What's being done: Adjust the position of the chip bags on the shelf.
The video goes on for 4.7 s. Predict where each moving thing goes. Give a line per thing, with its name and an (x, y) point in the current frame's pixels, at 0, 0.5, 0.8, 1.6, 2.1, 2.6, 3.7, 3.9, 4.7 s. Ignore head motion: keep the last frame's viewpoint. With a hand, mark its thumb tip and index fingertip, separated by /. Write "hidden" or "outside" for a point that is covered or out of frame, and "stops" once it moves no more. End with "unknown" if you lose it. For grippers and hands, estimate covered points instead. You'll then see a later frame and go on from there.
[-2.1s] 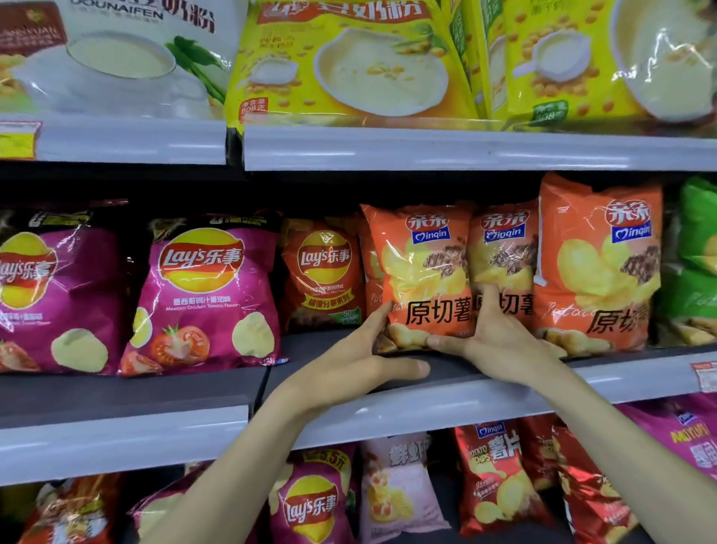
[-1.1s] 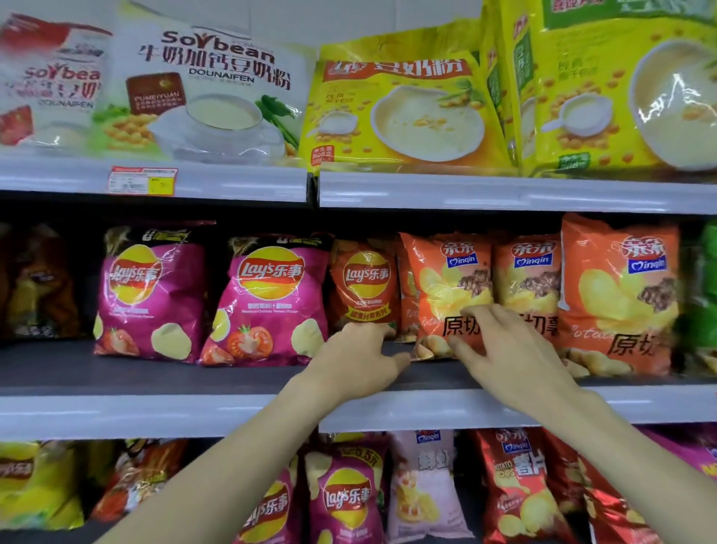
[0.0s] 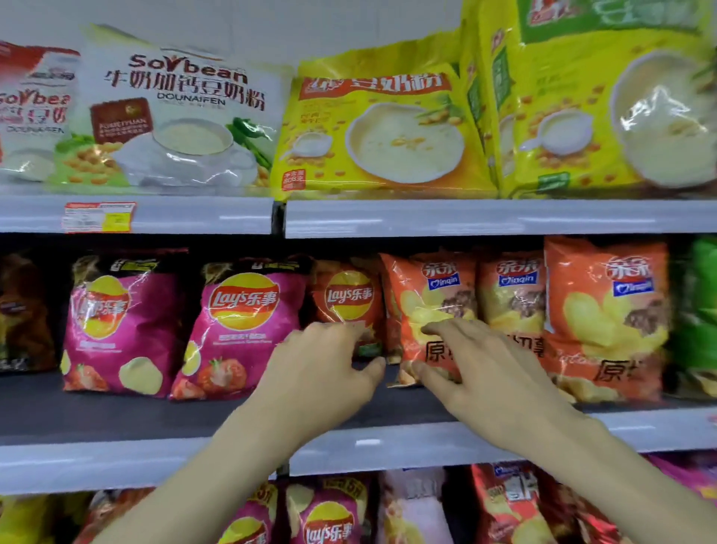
left hand: (392, 353)/(373, 331) outside/(683, 324) outside outside outside outside outside outside outside
right hand: (414, 358)/(421, 325) outside outside outside outside outside outside outside outside

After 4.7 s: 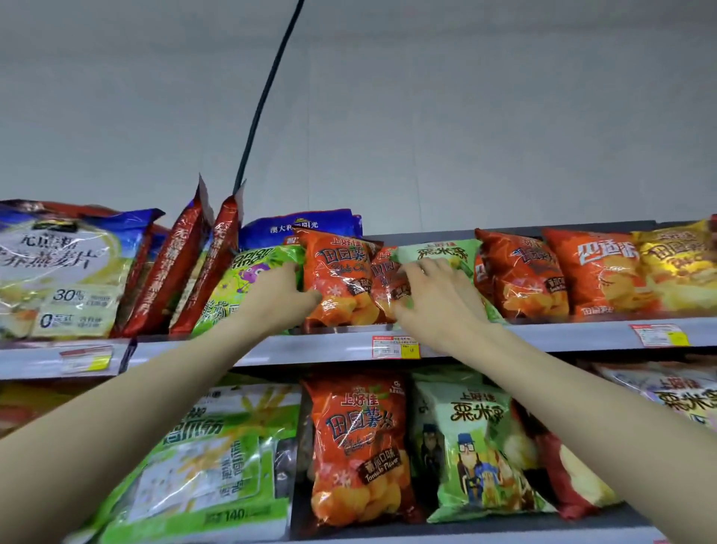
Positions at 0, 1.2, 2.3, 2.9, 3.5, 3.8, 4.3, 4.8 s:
red tomato chip bag: (339, 280) (310, 218) (355, 189) (428, 265) (434, 269) (432, 275) stops
light green corn snack bag: (444, 271) (451, 264) (338, 278) stops
left hand: (319, 293)/(303, 280) (337, 228)/(274, 215) (377, 208)/(317, 185) (448, 277)/(396, 249) (434, 263)/(400, 237) (433, 270)/(396, 251) (438, 283)/(415, 251) (547, 287)/(518, 281)
right hand: (395, 297)/(405, 272) (444, 310)/(479, 266) (379, 300)/(397, 289) (470, 287)/(477, 307) (468, 289)/(487, 309) (465, 292)/(484, 320) (485, 297)/(497, 308) (593, 282)/(599, 283)

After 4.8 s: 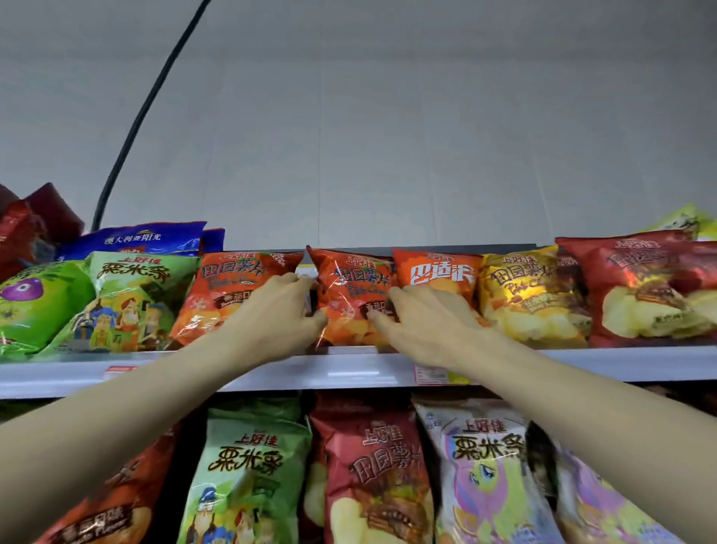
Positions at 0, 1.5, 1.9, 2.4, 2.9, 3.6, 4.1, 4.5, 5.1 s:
red tomato chip bag: (355, 295) (299, 188) (295, 200) (390, 230) (459, 290) (442, 295) (433, 298) (460, 294) (546, 295)
orange chip bag with white lettering: (439, 285) (429, 292) (345, 303) (334, 305) stops
left hand: (317, 313)/(310, 305) (317, 176)/(257, 169) (310, 189)/(249, 175) (412, 222)/(346, 201) (461, 314)/(417, 282) (428, 319)/(416, 285) (424, 324)/(408, 289) (424, 327)/(415, 299) outside/(686, 333)
right hand: (372, 307)/(396, 308) (421, 318)/(442, 305) (340, 316)/(373, 307) (468, 261)/(462, 282) (472, 330)/(486, 326) (454, 336)/(456, 314) (454, 322)/(462, 305) (468, 320)/(467, 309) outside

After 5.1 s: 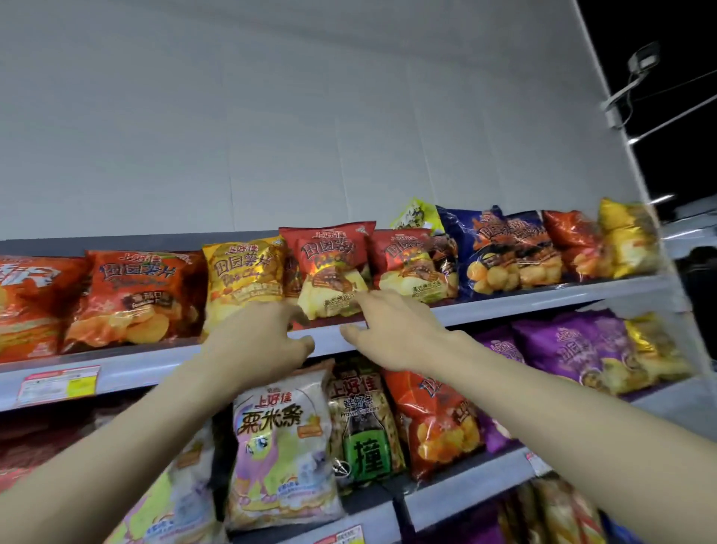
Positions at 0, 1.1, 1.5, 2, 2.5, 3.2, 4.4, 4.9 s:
yellow honey butter chip bag: (629, 237) (629, 237) (629, 237) (629, 237) (629, 237) (640, 239) (613, 247) (610, 246)
left hand: (316, 334)/(310, 318) (577, 314)/(567, 312) (628, 292)/(615, 282) (630, 281)/(614, 278) (618, 260)/(585, 246) (631, 243)/(566, 235) unknown
right hand: (345, 324)/(360, 310) (632, 331)/(623, 319) (674, 308)/(665, 299) (666, 286)/(660, 282) (660, 257)/(652, 249) (652, 256)/(660, 239) (615, 263)/(602, 252) (606, 263)/(585, 261)

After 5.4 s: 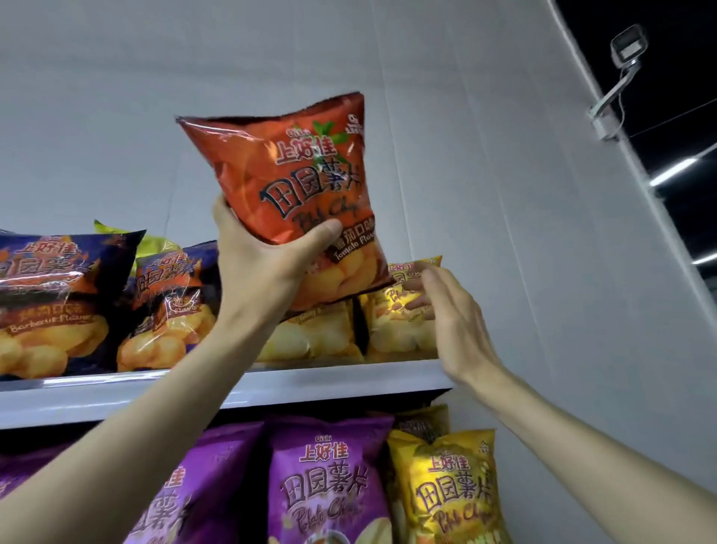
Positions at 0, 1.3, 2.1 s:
red tomato chip bag: (306, 202) (410, 290) (412, 287)
yellow honey butter chip bag: (313, 331) (303, 294) (298, 292)
left hand: (341, 219)/(262, 184) (343, 319)/(312, 256) (321, 374)/(302, 317)
right hand: (427, 272)/(410, 262) (432, 314)/(446, 312) (436, 343)/(462, 305)

